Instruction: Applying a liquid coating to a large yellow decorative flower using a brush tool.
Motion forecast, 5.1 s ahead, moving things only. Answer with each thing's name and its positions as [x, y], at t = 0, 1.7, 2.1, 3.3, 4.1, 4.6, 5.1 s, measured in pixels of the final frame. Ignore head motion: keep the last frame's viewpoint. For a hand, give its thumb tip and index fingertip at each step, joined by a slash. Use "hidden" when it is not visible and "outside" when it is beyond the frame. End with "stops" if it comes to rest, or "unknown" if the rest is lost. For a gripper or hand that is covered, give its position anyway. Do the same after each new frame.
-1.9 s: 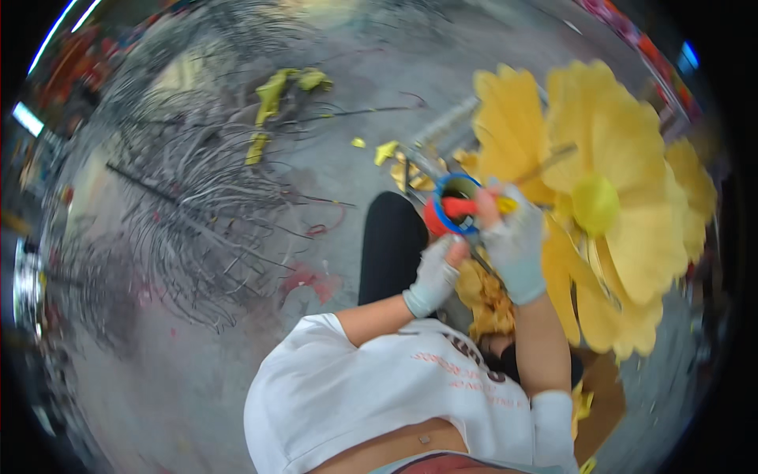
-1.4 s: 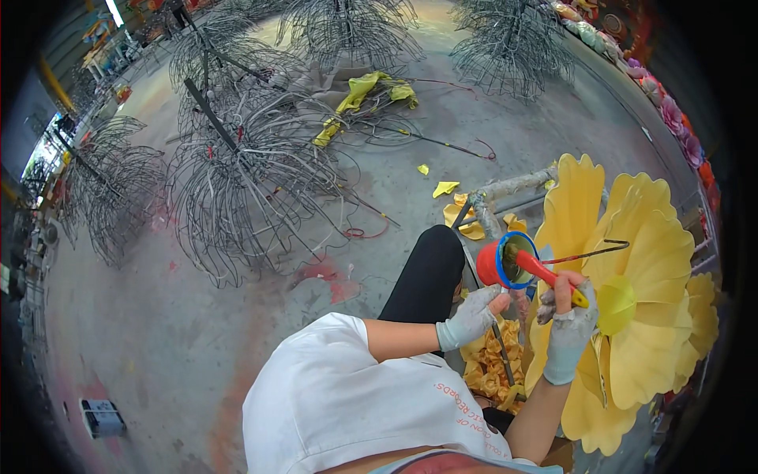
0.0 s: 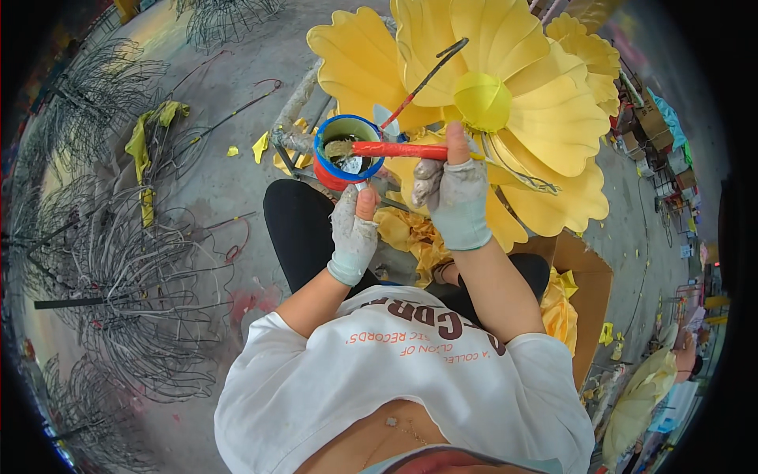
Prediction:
red paintbrush with yellow handle tip: [403, 150] [525, 141] [522, 140] [554, 165] [557, 153] [527, 142] [583, 177]
red cup with blue rim and wire hook: [348, 152] [289, 122] hidden [285, 123] stops
left hand: [366, 188]/[377, 202] [287, 144]/[298, 158] unknown
right hand: [447, 133]/[436, 152] [527, 136]/[530, 138] [534, 133]/[534, 136] [556, 154]/[560, 159] [565, 146]/[566, 152] [533, 138]/[532, 142] [591, 165]/[589, 171]

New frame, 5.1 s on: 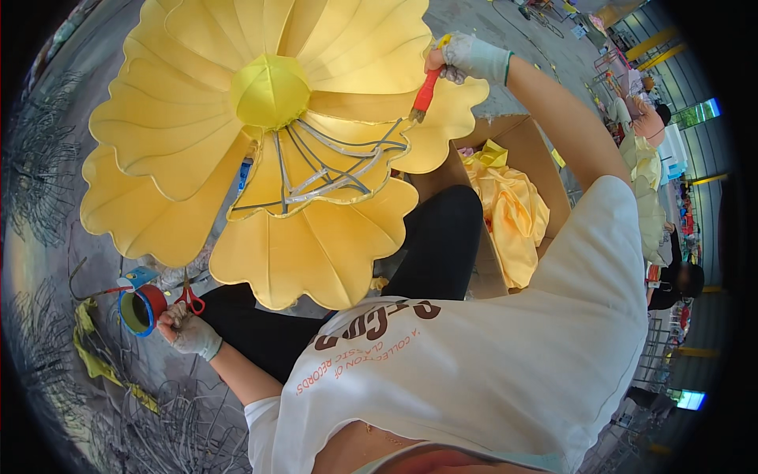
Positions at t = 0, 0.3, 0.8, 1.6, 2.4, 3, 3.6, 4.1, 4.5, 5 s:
red paintbrush with yellow handle tip: [429, 83] [435, 82] [414, 93] [408, 93] [460, 124] [456, 129] [463, 144] [444, 86] [427, 95] [452, 105]
left hand: [158, 326]/[172, 326] [157, 326]/[172, 325] [154, 327]/[168, 325] [157, 326]/[171, 324] [150, 319]/[167, 320] [145, 323]/[162, 322] [141, 310]/[158, 309] [147, 325]/[162, 325] [151, 323]/[165, 324] unknown
right hand: [429, 64]/[431, 70] [443, 69]/[442, 74] [420, 80]/[420, 85] [406, 77]/[408, 72] [476, 126]/[470, 126] [468, 128]/[462, 130] [469, 129]/[465, 133] [457, 89]/[453, 90] [430, 91]/[431, 91] [468, 92]/[464, 92]

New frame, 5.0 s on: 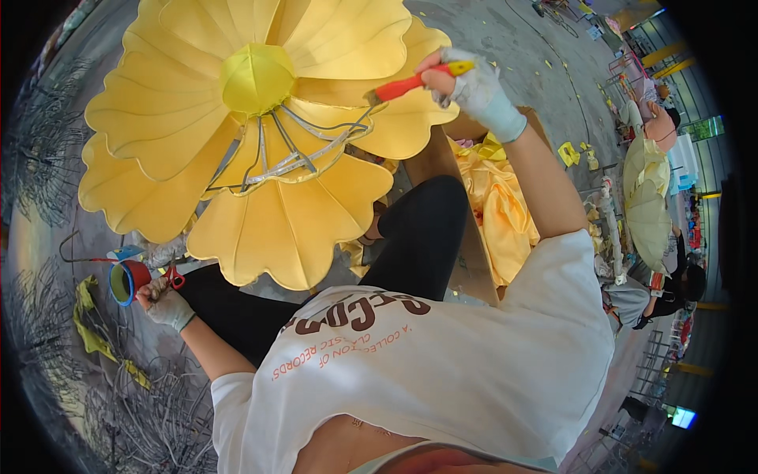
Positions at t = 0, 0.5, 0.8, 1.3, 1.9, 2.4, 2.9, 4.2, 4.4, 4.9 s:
red paintbrush with yellow handle tip: [415, 83] [403, 147] [408, 156] [430, 101] [285, 94] [319, 106] [345, 97] [382, 99] [388, 90] [364, 90]
right hand: [431, 69]/[428, 70] [435, 139]/[425, 132] [442, 161]/[432, 150] [450, 94]/[441, 90] [296, 96]/[290, 93] [330, 98]/[320, 102] [342, 70]/[346, 78] [401, 88]/[385, 89] [414, 78]/[397, 79] [388, 76]/[374, 79]

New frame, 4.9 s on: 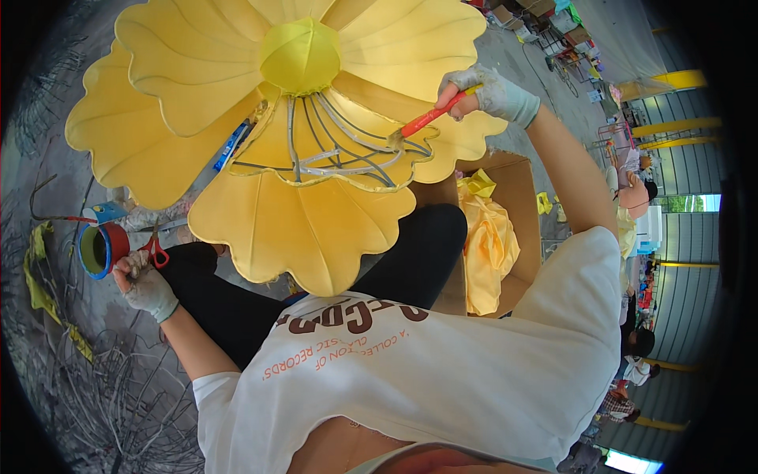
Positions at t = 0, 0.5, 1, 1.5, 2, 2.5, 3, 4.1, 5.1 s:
red paintbrush with yellow handle tip: [432, 115] [432, 86] [436, 109] [408, 107] [361, 80] [386, 100] [454, 110] [400, 228] [385, 231]
right hand: [459, 112]/[445, 109] [438, 60]/[435, 69] [430, 67]/[431, 79] [412, 78]/[414, 88] [370, 74]/[372, 76] [416, 59]/[412, 72] [485, 85]/[475, 98] [404, 251]/[420, 237] [378, 259]/[392, 255]

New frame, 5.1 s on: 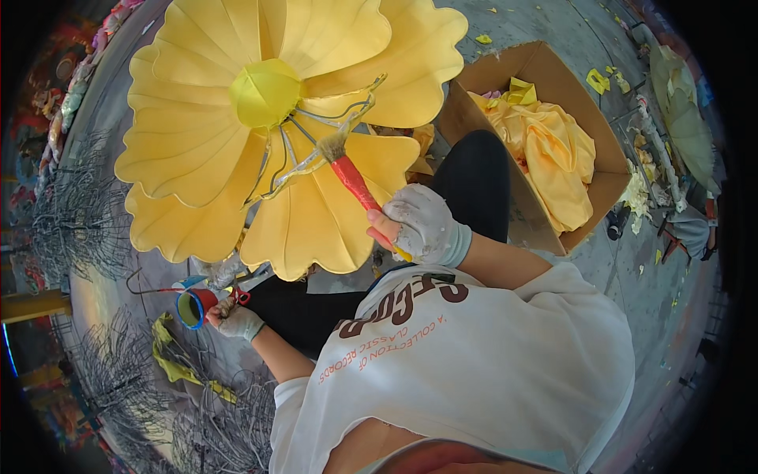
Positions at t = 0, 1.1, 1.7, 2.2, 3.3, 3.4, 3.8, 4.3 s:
red paintbrush with yellow handle tip: [361, 193] [415, 134] [388, 147] [390, 127] [415, 86] [401, 104] [433, 95] [409, 128]
right hand: [378, 220]/[371, 212] [448, 150]/[428, 139] [408, 178]/[397, 165] [402, 162]/[395, 144] [447, 96]/[436, 90] [442, 106]/[431, 99] [464, 111]/[453, 104] [427, 129]/[424, 121]

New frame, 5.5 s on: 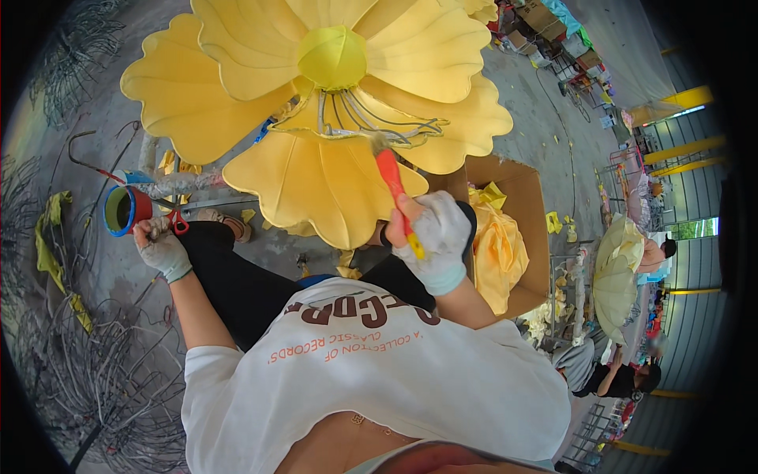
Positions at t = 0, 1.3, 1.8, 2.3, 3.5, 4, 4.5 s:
red paintbrush with yellow handle tip: [397, 193] [378, 106] [392, 90] [400, 89] [344, 103] [298, 80] [308, 68]
right hand: [405, 213]/[405, 200] [374, 81]/[391, 81] [392, 75]/[403, 75] [403, 71]/[416, 73] [338, 78]/[353, 76] [287, 50]/[301, 54] [302, 61]/[313, 59]

